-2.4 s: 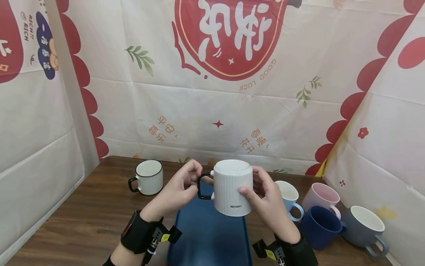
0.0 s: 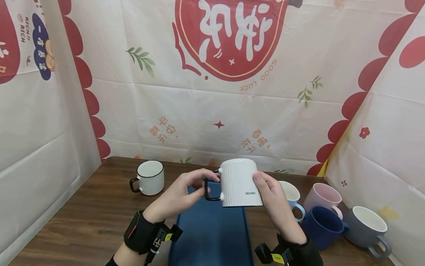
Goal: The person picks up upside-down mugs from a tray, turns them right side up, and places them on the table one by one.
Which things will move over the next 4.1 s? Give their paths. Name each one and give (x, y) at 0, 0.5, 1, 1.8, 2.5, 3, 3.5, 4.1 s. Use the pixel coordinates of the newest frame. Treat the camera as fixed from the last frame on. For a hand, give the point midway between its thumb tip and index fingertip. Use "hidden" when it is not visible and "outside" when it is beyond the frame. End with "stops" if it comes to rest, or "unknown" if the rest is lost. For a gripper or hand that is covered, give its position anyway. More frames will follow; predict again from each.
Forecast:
white ribbed mug with black rim and handle: (240, 183) (239, 185) (237, 183) (234, 176) (232, 181) (227, 182) (224, 182) (199, 170)
left hand: (219, 185) (216, 189) (212, 191) (209, 182) (211, 181) (210, 178) (204, 180) (177, 167)
right hand: (257, 173) (258, 176) (263, 181) (245, 191) (252, 184) (249, 185) (243, 190) (249, 175)

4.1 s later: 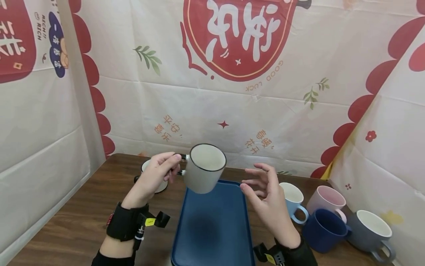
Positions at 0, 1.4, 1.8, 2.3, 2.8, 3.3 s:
white ribbed mug with black rim and handle: (205, 168) (129, 150) (127, 159) (130, 166) (131, 169) (128, 173)
left hand: (183, 165) (125, 154) (123, 161) (128, 168) (125, 172) (120, 179)
right hand: (254, 175) (247, 185) (247, 186) (247, 186) (248, 187) (256, 185)

